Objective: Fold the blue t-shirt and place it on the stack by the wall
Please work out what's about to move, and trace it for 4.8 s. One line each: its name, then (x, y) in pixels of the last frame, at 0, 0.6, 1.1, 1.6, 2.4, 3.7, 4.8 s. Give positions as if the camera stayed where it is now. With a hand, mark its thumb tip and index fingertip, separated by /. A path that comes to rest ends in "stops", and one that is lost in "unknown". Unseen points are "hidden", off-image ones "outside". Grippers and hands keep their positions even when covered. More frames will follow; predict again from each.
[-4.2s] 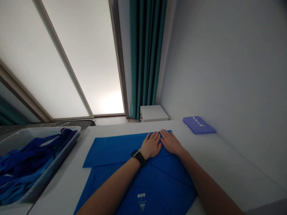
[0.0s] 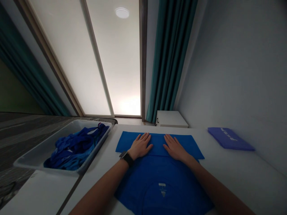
blue t-shirt with white print: (161, 169) (161, 169) (161, 169) (160, 167) (159, 162) (159, 159) (158, 162)
left hand: (152, 144)/(150, 135) (132, 138)/(130, 132) (128, 133)/(128, 129) (129, 134)/(130, 133) (126, 132)/(123, 132) (114, 151)/(114, 149) (110, 170)/(110, 169)
right hand: (163, 144)/(165, 136) (181, 144)/(182, 137) (188, 140)/(187, 135) (186, 137)/(184, 135) (187, 135)/(186, 136) (204, 157)/(203, 156) (212, 180)/(208, 176)

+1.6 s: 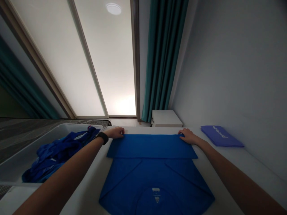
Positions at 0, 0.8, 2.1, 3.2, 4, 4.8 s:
blue t-shirt with white print: (154, 171) (153, 166) (152, 162) (151, 165) stops
left hand: (123, 137)/(123, 135) (119, 135)/(116, 135) (104, 158)/(105, 155) (100, 179)/(100, 177) (103, 179)/(101, 179) (102, 178)/(104, 177)
right hand: (181, 137)/(178, 135) (181, 135)/(181, 136) (198, 158)/(197, 157) (206, 180)/(203, 176) (201, 173)/(201, 174) (202, 172)/(197, 168)

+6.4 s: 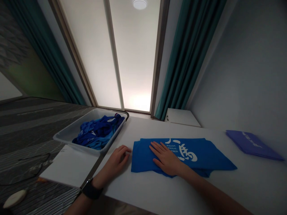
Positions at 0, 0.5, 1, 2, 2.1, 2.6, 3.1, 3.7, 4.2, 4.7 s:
blue t-shirt with white print: (178, 156) (181, 156) (182, 156) (182, 156) (180, 154) (180, 154) (180, 154) (180, 154) (180, 151) (182, 124)
left hand: (129, 154)/(132, 154) (136, 147)/(138, 147) (139, 145)/(138, 147) (142, 143)/(144, 137) (154, 151)/(156, 141) (163, 160)/(167, 148) (154, 150)/(156, 140) (150, 139)/(151, 132) (145, 137)/(144, 136) (148, 116)/(147, 115)
right hand: (153, 160)/(149, 146) (158, 165)/(154, 150) (153, 166)/(149, 151) (169, 151)/(168, 141) (169, 152)/(169, 142) (173, 149)/(174, 140) (188, 149)/(190, 141) (190, 145)/(185, 138) (198, 146)/(197, 145) (206, 123)/(204, 123)

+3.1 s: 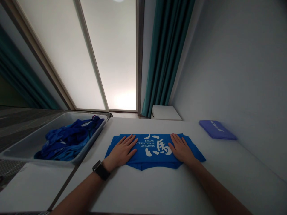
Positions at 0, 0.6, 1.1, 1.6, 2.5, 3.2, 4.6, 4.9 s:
blue t-shirt with white print: (154, 150) (154, 150) (156, 148) (155, 122) (153, 132) (153, 132) (154, 142) (154, 141)
left hand: (136, 150)/(139, 139) (132, 139)/(133, 131) (126, 138)/(126, 137) (128, 116)/(127, 115) (121, 139)/(125, 138) (122, 139)/(125, 137) (118, 150)/(123, 149) (118, 151)/(123, 149)
right hand: (169, 143)/(170, 135) (170, 139)/(166, 133) (177, 139)/(177, 138) (182, 117)/(181, 117) (186, 143)/(181, 141) (186, 143)/(181, 141) (139, 155)/(137, 150) (136, 153)/(135, 152)

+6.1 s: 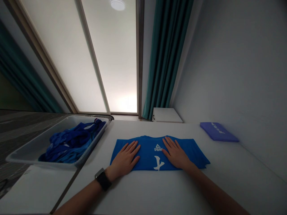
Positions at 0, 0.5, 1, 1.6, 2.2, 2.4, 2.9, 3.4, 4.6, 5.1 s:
blue t-shirt with white print: (158, 153) (161, 159) (162, 161) stops
left hand: (138, 158)/(141, 145) (140, 162)/(144, 149) (124, 142)/(128, 138) (117, 142)/(121, 139) (114, 154)/(117, 150) (114, 162)/(118, 155) (115, 167)/(118, 164) (114, 167)/(117, 168) (112, 163)/(115, 162) (115, 157)/(119, 154)

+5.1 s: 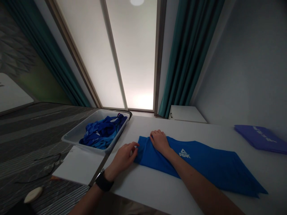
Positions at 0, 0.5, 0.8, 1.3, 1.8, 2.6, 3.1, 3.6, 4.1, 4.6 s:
left hand: (138, 149)/(141, 148) (149, 153)/(148, 141) (148, 153)/(150, 142) (148, 153)/(150, 142) (147, 151)/(147, 141) (149, 136)/(148, 138) (148, 136)/(148, 138) (143, 133)/(144, 134) (158, 152)/(157, 139) (156, 148)/(154, 137)
right hand: (151, 136)/(151, 137) (151, 136)/(151, 135) (157, 135)/(158, 136) (159, 132)/(158, 133) (160, 133)/(159, 134) (153, 138)/(152, 133) (148, 164)/(144, 151) (149, 161)/(144, 149) (160, 148)/(159, 138) (162, 146)/(161, 135)

